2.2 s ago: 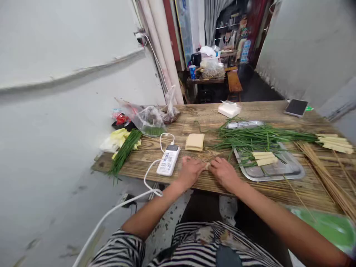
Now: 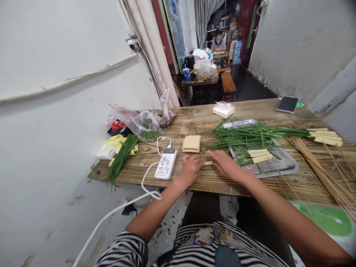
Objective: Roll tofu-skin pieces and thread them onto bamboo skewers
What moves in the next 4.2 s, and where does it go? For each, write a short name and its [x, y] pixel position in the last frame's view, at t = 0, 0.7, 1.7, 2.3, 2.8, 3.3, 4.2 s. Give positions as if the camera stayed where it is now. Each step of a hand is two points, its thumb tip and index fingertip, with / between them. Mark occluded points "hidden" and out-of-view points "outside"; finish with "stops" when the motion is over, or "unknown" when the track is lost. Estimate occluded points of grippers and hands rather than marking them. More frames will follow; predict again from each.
bamboo skewer with tofu-skin rolls: [260, 156] [260, 156] [236, 157] [210, 175] [210, 177] [209, 177] [208, 173]
right hand: [214, 161]/[207, 154] [281, 178]/[276, 170] [276, 202]/[263, 180] [229, 200]/[223, 189] [227, 201]/[223, 191] [226, 199]/[221, 191] [224, 194]/[218, 184]

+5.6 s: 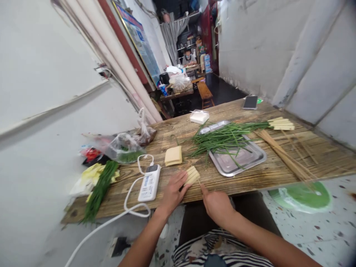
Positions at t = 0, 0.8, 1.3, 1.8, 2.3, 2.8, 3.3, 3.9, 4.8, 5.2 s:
single tofu-skin roll with chives: [190, 170] [185, 172] [186, 171] [186, 171] [186, 172] [186, 172] [186, 171] [187, 170] [183, 173] [185, 174]
bamboo skewer with tofu-skin rolls: [192, 177] [183, 181] [183, 179] [188, 179] [194, 182] [194, 182] [194, 182] [180, 181] stops
left hand: [187, 186]/[189, 176] [180, 180]/[183, 179] [186, 182]/[184, 179] [182, 175]/[183, 180] [260, 176]/[270, 166] [289, 163]/[291, 158] [199, 170]/[202, 170] [183, 177]/[186, 178] [181, 180]/[183, 179] [187, 183]/[184, 174]
right hand: [205, 196]/[201, 186] [286, 156]/[288, 161] [293, 157]/[293, 157] [294, 155]/[291, 155] [291, 160]/[290, 162] unknown

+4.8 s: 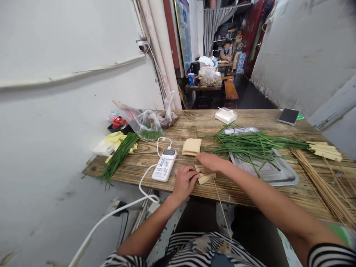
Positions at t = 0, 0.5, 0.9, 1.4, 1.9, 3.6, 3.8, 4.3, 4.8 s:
single bamboo skewer: hidden hidden hidden [196, 147] [214, 193] [214, 196] [214, 197] [214, 197] [211, 195]
left hand: [198, 174]/[200, 173] [204, 178]/[202, 168] stops
right hand: [203, 171]/[198, 164] [202, 172]/[198, 165] [202, 172]/[200, 165] [208, 162]/[201, 155] [233, 231]/[222, 209] [234, 237]/[222, 215] [234, 236]/[223, 214] [229, 226]/[222, 213] [223, 215]/[217, 207]

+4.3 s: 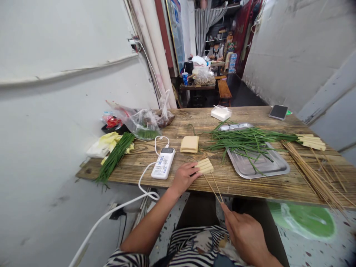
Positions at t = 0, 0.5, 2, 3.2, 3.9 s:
single bamboo skewer: [213, 190] [210, 188] [208, 185] [205, 179] [212, 192]
right hand: [229, 215]/[222, 204] [223, 207]/[216, 199] [221, 204]/[212, 192] [215, 194]/[208, 184] [219, 209]/[222, 198]

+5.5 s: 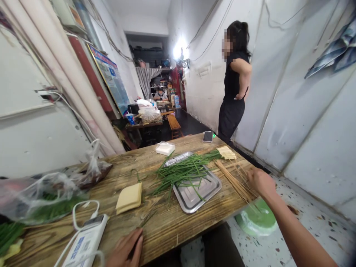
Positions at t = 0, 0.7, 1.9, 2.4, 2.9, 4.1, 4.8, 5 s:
square tofu-skin sheet: [130, 196] [130, 196] [128, 194] [126, 195] [140, 229] [150, 227] [147, 224] [145, 225]
right hand: [245, 171]/[247, 174] [195, 166]/[194, 165] [135, 190]/[134, 191] [132, 185]/[135, 189] [139, 216]/[141, 226] unknown

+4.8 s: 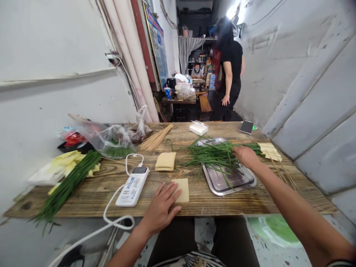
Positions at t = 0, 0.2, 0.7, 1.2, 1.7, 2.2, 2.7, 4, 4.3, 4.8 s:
a few green chive stalks: hidden hidden [227, 153] [242, 160] [241, 163] [237, 164] [237, 158] [223, 163] [220, 167] [210, 171]
left hand: [178, 206]/[183, 191] [182, 200]/[187, 188] [226, 163]/[228, 155] [241, 157]/[239, 168] [239, 164]/[237, 172] [238, 166]/[230, 172] [235, 156]/[233, 165] [220, 162]/[216, 171] [217, 156]/[220, 159] [211, 161]/[210, 170]
right hand: [234, 154]/[234, 155] [236, 152]/[238, 155] [241, 152]/[242, 156] [267, 161]/[272, 142] [250, 167]/[243, 158] [240, 165]/[241, 170] [240, 156]/[237, 157] [230, 162]/[225, 162] [220, 167]/[214, 165] [213, 172]/[206, 164]

